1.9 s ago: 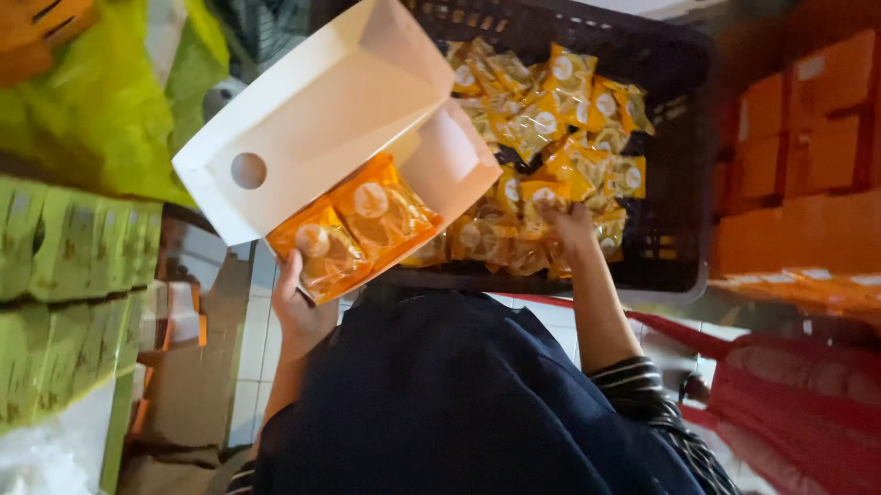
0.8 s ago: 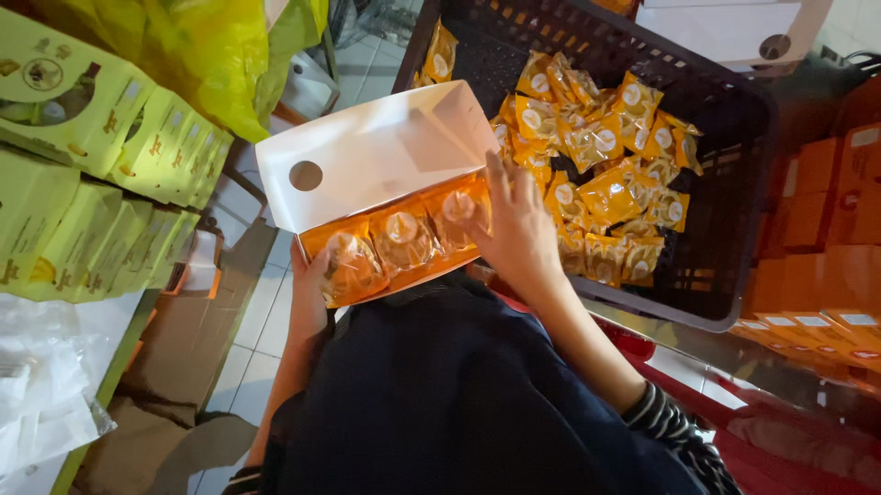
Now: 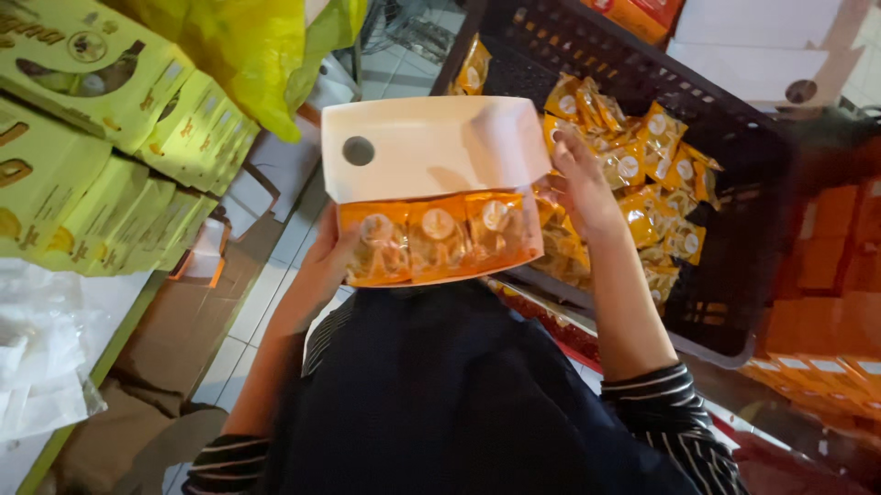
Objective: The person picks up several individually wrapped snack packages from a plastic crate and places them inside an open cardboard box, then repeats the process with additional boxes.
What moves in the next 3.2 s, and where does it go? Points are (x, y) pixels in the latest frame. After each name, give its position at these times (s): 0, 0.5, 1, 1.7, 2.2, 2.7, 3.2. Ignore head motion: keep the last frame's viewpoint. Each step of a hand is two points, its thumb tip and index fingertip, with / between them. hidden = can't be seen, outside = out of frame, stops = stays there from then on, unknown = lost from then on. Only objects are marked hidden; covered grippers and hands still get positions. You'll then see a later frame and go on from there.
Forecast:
red and orange Pie Susu box with white interior: (435, 193) (451, 184) (465, 230) (455, 230) (459, 228) (442, 223) (443, 221)
left hand: (366, 219)/(352, 192) (347, 159)/(346, 140) (350, 213)/(352, 193) (382, 261)/(349, 213) (386, 260)/(357, 211) (379, 262)/(361, 211) (376, 251)/(357, 203)
right hand: (561, 152)/(556, 145) (559, 172)/(557, 123) (558, 236)/(565, 195) (555, 267)/(540, 241) (510, 277)/(544, 239) (493, 278)/(496, 212) (486, 272)/(500, 211)

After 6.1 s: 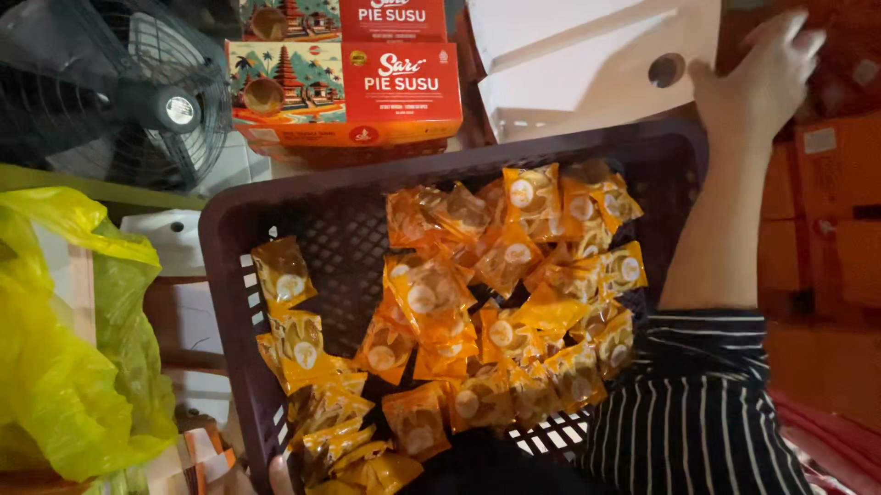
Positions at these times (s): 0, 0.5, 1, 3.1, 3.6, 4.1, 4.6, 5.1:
red and orange Pie Susu box with white interior: (592, 58) (608, 61) (576, 405) hidden (216, 486) outside outside outside
right hand: (700, 64)/(760, 57) (807, 22)/(791, 24) outside (673, 256)/(694, 265) (554, 362)/(558, 356) (581, 302)/(583, 294) (620, 320)/(642, 314) (558, 353)/(575, 312)

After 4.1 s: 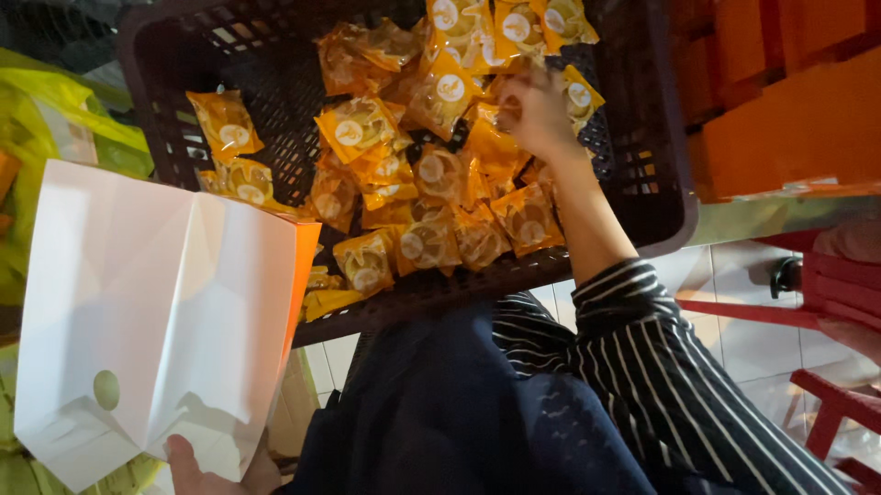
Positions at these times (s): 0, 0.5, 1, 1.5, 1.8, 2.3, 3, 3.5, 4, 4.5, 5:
red and orange Pie Susu box with white interior: (165, 323) (174, 322) (178, 341) (179, 345) (179, 340) (171, 354) (177, 351) stops
left hand: (178, 447)/(188, 433) (184, 448)/(195, 423) (195, 462)/(204, 449) (198, 465)/(205, 451) (196, 462)/(187, 464) (196, 477)/(210, 455) (198, 473)/(180, 472) (199, 475)/(192, 468) (202, 476)/(196, 466) (202, 480)/(219, 459) (200, 481)/(219, 457)
right hand: (505, 124)/(506, 114) (540, 132)/(557, 116) (484, 181)/(501, 137) (459, 187)/(446, 167) (452, 176)/(446, 165) (432, 161)/(453, 170) (438, 192)/(440, 180) (442, 200)/(444, 190) (438, 193)/(453, 189) (473, 177)/(464, 165) (446, 191)/(449, 182)

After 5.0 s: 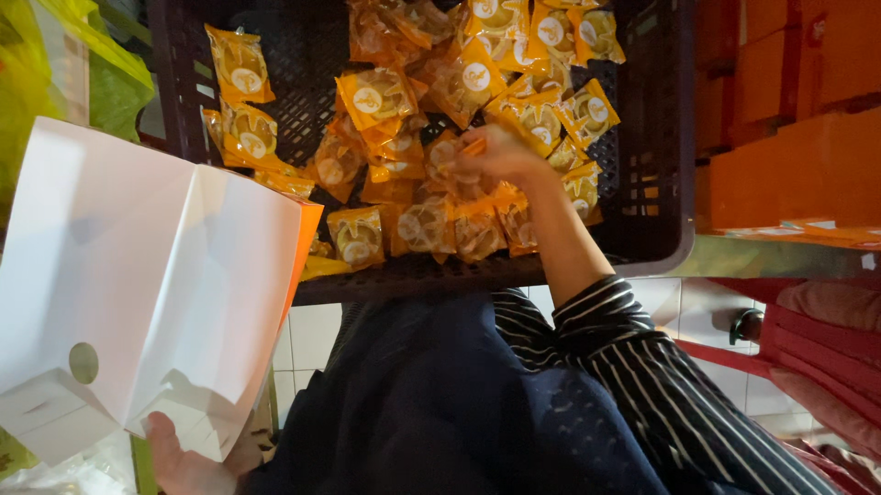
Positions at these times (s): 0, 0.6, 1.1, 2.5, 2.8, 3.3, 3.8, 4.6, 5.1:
red and orange Pie Susu box with white interior: (154, 293) (157, 289) (165, 281) (155, 297) (157, 296) (158, 292) (164, 299) (263, 223) (235, 246)
orange wrapped pie packets: hidden (450, 157) (450, 157) (437, 163) (433, 167) (453, 155) (454, 148) (276, 320) (275, 333)
left hand: (151, 427)/(173, 407) (155, 424)/(154, 406) (157, 417)/(166, 396) (159, 430)/(151, 419) (158, 429)/(155, 412) (156, 426)/(163, 400) (163, 428)/(167, 409) (234, 353)/(244, 333) (217, 357)/(217, 346)
right hand: (455, 176)/(459, 168) (456, 111)/(465, 92) (557, 125)/(566, 105) (436, 192)/(462, 147) (435, 193)/(454, 164) (467, 175)/(481, 149) (447, 157)/(479, 142) (308, 307)/(294, 290) (318, 242)/(293, 205)

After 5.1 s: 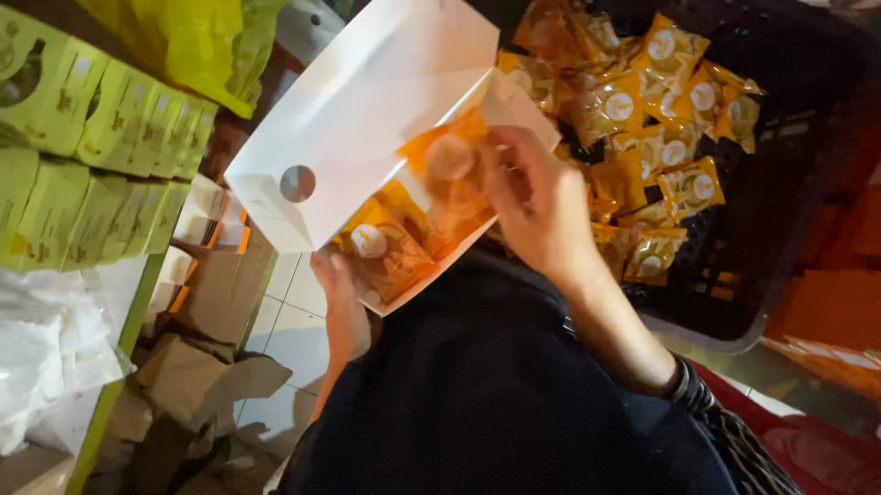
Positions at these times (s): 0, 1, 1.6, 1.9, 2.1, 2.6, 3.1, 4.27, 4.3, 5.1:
red and orange Pie Susu box with white interior: (385, 158) (370, 144) (328, 151) (325, 155) (347, 141) (326, 152) (310, 162) (316, 164) stops
orange wrapped pie packets: (383, 250) (359, 247) (328, 258) (325, 259) (341, 246) (326, 261) (316, 267) stops
orange wrapped pie packets: hidden (761, 185) (717, 169) (725, 142) (643, 168) (596, 182) stops
orange wrapped pie packet: hidden (695, 144) (695, 144) (695, 144) (695, 144) (670, 136) (664, 130) (689, 147) (688, 147) (681, 163)
left hand: (340, 246)/(316, 241) (349, 258)/(320, 239) (309, 263)/(297, 243) (304, 264)/(295, 250) (322, 253)/(311, 232) (307, 268)/(293, 252) (295, 277)/(283, 257) (297, 279)/(285, 267) (297, 279)/(286, 267) (299, 276)/(283, 257)
right hand: (486, 185)/(482, 143) (559, 159)/(565, 125) (646, 159)/(655, 129) (722, 160)/(749, 155) (633, 197)/(640, 188) (629, 141)/(656, 127) (677, 143)/(688, 151) (690, 151)/(698, 162) (686, 151)/(702, 158) (697, 178)/(698, 182)

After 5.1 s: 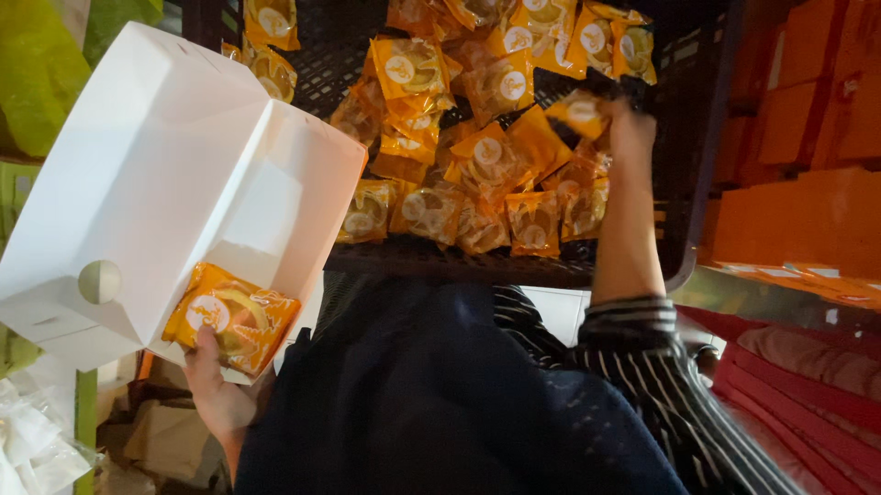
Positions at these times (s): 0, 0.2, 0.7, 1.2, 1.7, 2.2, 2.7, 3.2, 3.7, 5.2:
red and orange Pie Susu box with white interior: (193, 206) (195, 202) (185, 217) (186, 209) (199, 213) (215, 208) (277, 188) (244, 199) (223, 206) (204, 212)
orange wrapped pie packets: (231, 318) (234, 311) (228, 328) (231, 321) (239, 322) (251, 319) (287, 310) (264, 315) (250, 319) (241, 323)
orange wrapped pie packets: (487, 159) (487, 159) (487, 159) (486, 161) (488, 167) (484, 133) (341, 241) (316, 249) (297, 250) (278, 252)
orange wrapped pie packet: (581, 113) (555, 138) (556, 149) hidden hidden hidden hidden hidden hidden hidden
left hand: (205, 338)/(189, 319) (206, 330)/(199, 317) (201, 347)/(189, 327) (203, 341)/(198, 327) (211, 342)/(204, 322) (225, 339)/(203, 317) (243, 333)/(263, 313) (219, 340)/(235, 319) (202, 345)/(213, 312) (192, 352)/(205, 318)
right hand: (601, 124)/(604, 127) (569, 175)/(578, 166) (569, 149)/(572, 129) (478, 167)/(515, 155) (484, 171)/(501, 155) (484, 132)/(507, 105) (324, 257)/(359, 216) (475, 144)/(463, 140) (559, 222)/(502, 214) (625, 211)/(584, 199)

